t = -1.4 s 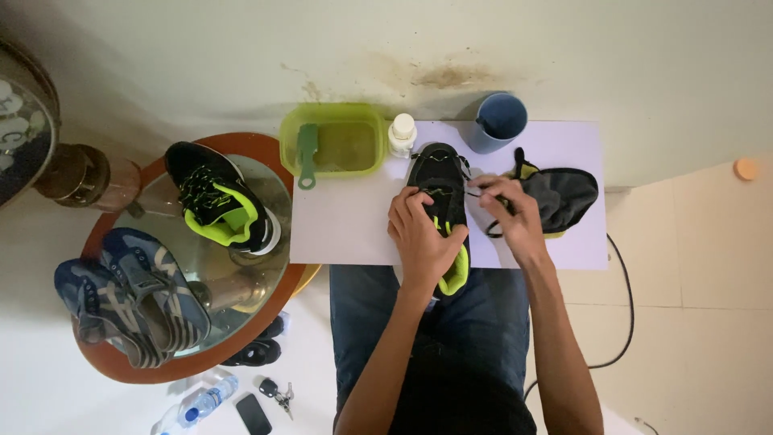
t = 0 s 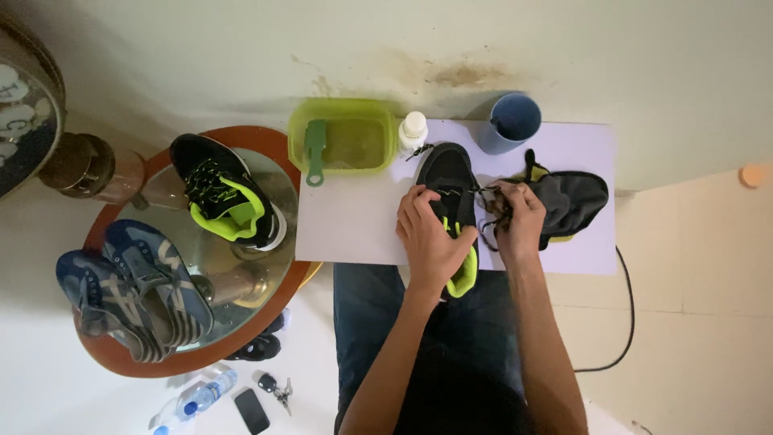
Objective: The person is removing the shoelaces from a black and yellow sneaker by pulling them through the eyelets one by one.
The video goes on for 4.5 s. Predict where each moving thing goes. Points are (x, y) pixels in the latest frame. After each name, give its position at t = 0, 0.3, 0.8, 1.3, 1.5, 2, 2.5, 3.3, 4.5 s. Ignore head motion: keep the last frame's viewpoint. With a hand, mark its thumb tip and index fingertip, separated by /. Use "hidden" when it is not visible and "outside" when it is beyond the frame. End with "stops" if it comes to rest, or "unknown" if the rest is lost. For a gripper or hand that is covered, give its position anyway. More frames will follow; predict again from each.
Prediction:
black and yellow shoelace: (493, 208) (487, 194) (493, 204) (494, 202) (486, 201) (492, 209) (485, 194) (506, 204) (461, 212)
left hand: (463, 234)/(440, 201) (463, 234)/(438, 200) (463, 234)/(439, 198) (463, 233)/(438, 199) (464, 233)/(438, 198) (464, 235)/(439, 201) (466, 234)/(441, 198) (457, 218)/(440, 195) (443, 169)/(440, 203)
right hand: (503, 183)/(511, 206) (467, 190)/(482, 193) (463, 197)/(480, 222) (482, 196)/(495, 191) (465, 198)/(474, 188) (501, 181)/(498, 196) (481, 190)/(481, 172) (509, 182)/(511, 191) (476, 164)/(445, 164)

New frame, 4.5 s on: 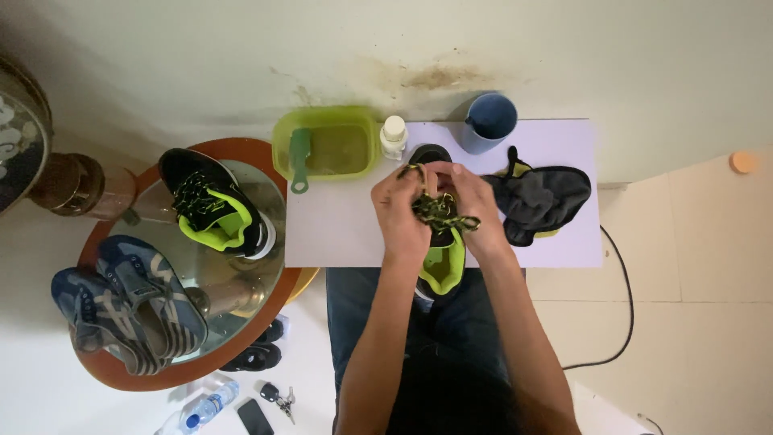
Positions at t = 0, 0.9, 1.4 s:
black and yellow shoelace: (438, 209) (478, 182) (456, 191)
left hand: (417, 168)/(416, 201) (486, 210)/(464, 151) (443, 188)/(429, 129)
right hand: (452, 161)/(423, 163) (525, 150)/(468, 132) (464, 177)/(441, 167)

